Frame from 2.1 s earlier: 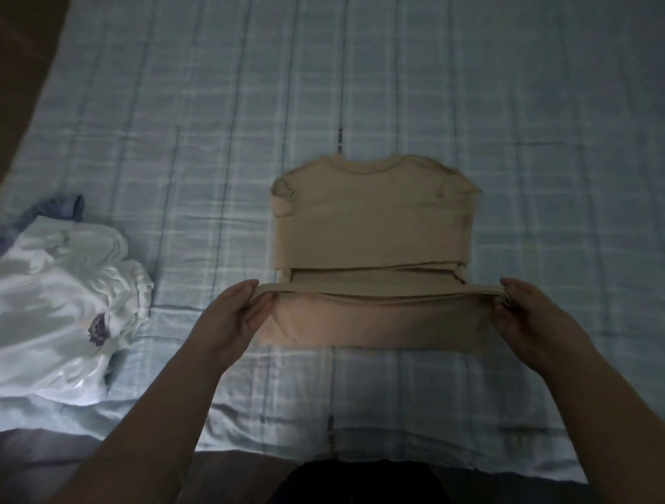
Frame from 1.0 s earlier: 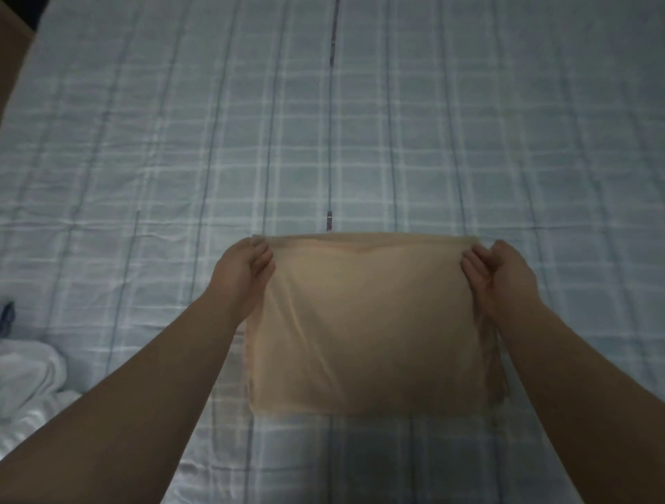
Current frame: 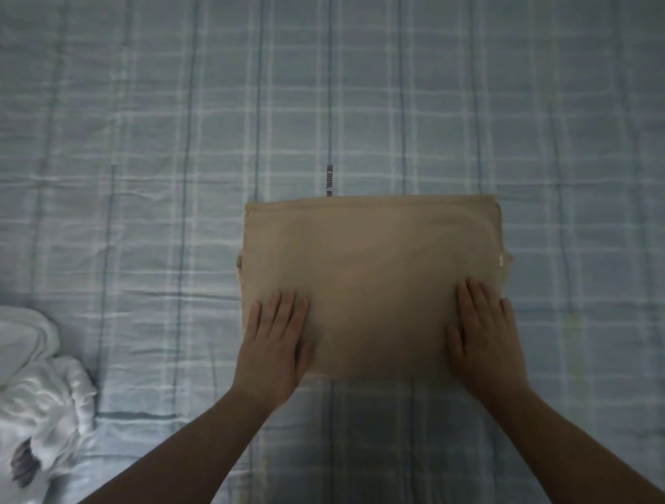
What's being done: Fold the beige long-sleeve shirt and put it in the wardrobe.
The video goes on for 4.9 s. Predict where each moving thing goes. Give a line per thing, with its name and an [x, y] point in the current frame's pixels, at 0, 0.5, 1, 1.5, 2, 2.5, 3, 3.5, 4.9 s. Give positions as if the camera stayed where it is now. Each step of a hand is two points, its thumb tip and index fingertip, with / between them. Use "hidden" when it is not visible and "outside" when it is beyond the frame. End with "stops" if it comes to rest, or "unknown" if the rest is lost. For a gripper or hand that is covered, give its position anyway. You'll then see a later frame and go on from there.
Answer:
beige long-sleeve shirt: [374, 286] [377, 289] [388, 274] [388, 273] [389, 278] [360, 261] [300, 282] [295, 281] [296, 316]
left hand: [308, 338]/[302, 300] [333, 320]/[327, 287] [474, 241]/[456, 226] [516, 252]/[481, 231] [495, 253]/[485, 234] [419, 198]/[424, 196] [236, 244]/[254, 212] [270, 315]/[270, 279] [276, 411]/[278, 350]
right hand: [452, 323]/[463, 288] [475, 335]/[478, 300] [483, 334]/[504, 312] [487, 339]/[493, 344] [478, 348]/[489, 345] [410, 345]/[417, 300] [230, 352]/[261, 305] [323, 325]/[326, 291] [347, 388]/[339, 345]

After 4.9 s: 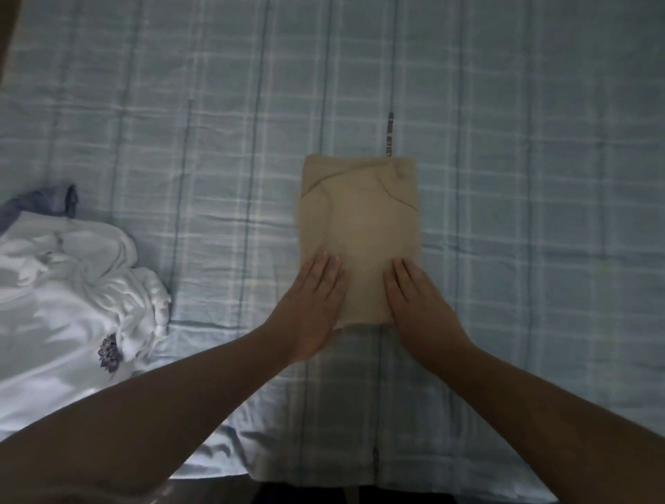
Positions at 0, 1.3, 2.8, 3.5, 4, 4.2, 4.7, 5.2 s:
beige long-sleeve shirt: [359, 241] [375, 249] hidden hidden hidden hidden hidden hidden
left hand: [338, 323]/[342, 270] [330, 228]/[313, 232] unknown
right hand: [404, 304]/[395, 271] [417, 219]/[422, 234] unknown

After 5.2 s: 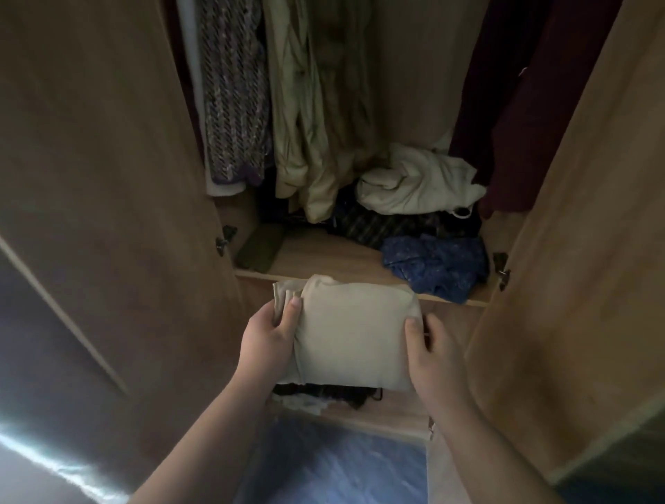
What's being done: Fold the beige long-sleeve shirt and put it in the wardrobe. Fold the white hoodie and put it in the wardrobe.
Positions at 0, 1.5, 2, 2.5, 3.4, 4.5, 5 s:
beige long-sleeve shirt: [351, 335] [355, 249] [350, 244] [350, 250] hidden hidden hidden
left hand: [296, 296]/[298, 321] [354, 266]/[351, 257] [355, 264]/[355, 249] [396, 333]/[408, 315] outside outside outside
right hand: [410, 317]/[404, 330] [363, 268]/[370, 253] [366, 265]/[373, 253] [418, 350]/[437, 335] unknown

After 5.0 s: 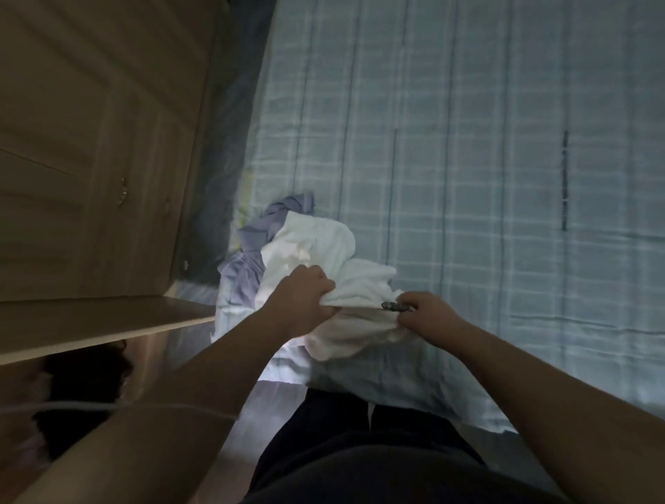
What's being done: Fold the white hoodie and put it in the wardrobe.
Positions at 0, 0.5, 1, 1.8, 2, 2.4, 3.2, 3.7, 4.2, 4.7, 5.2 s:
white hoodie with dark emblem: [332, 289] [352, 306] [365, 387] [611, 356] outside outside outside outside outside outside outside
left hand: [337, 309]/[326, 302] [339, 346]/[340, 324] [346, 433]/[380, 364] unknown
right hand: [402, 320]/[399, 319] [423, 328]/[425, 327] outside unknown

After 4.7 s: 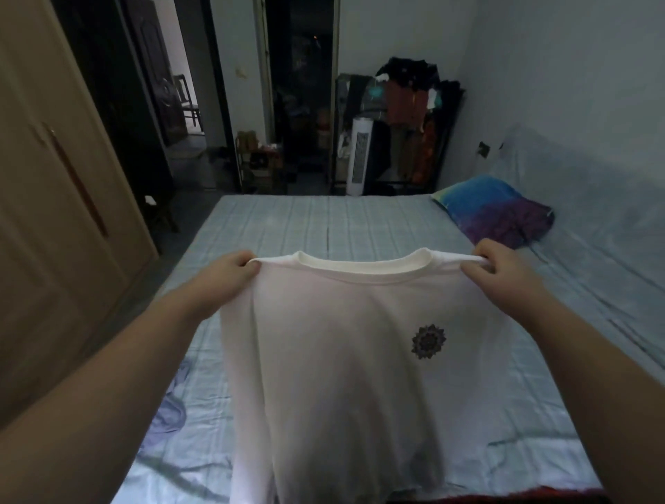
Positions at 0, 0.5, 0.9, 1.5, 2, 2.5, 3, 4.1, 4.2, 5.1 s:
white hoodie with dark emblem: [364, 376] [378, 323] [365, 320] [353, 329] [353, 328] [356, 340] [355, 336] [354, 342] [354, 342] [357, 337]
left hand: [258, 262]/[258, 276] [310, 250]/[307, 259] [314, 268]/[314, 269] [315, 290]/[310, 290] [336, 300]/[329, 292] [334, 301]/[328, 292] [334, 374]/[326, 360] [310, 418]/[305, 426] [308, 423]/[308, 427] [312, 420]/[301, 405]
right hand: [465, 264]/[480, 271] [432, 252]/[439, 259] [399, 267]/[405, 272] [380, 286]/[386, 287] [368, 299]/[371, 291] [370, 298]/[373, 289] [387, 362]/[391, 349] [426, 387]/[434, 408] [424, 394]/[426, 411] [426, 401]/[430, 393]

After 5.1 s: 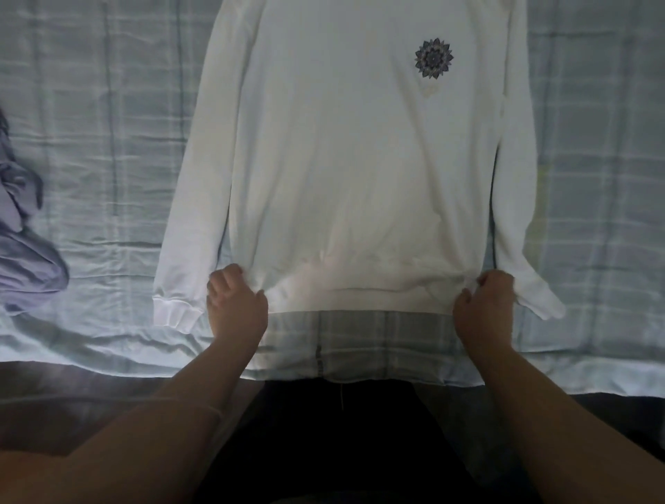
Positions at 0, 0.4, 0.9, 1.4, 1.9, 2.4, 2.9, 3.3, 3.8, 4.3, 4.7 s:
white hoodie with dark emblem: [364, 146] [366, 147] [367, 151] [353, 154] [365, 158] [450, 152] [453, 134] [476, 116] [519, 104] [621, 98] [485, 126]
left hand: [262, 298]/[242, 278] [260, 299]/[273, 280] [239, 340]/[258, 314] [336, 260]/[347, 249] [527, 239]/[530, 241] [650, 199]/[652, 200] [609, 181]/[625, 153] [638, 126]/[655, 119] [659, 106]/[657, 104] outside [645, 120]/[634, 114]
right hand: [464, 293]/[476, 283] [458, 300]/[446, 278] [472, 327]/[461, 306] [515, 278]/[519, 256] [567, 276]/[584, 284] outside outside outside outside outside outside

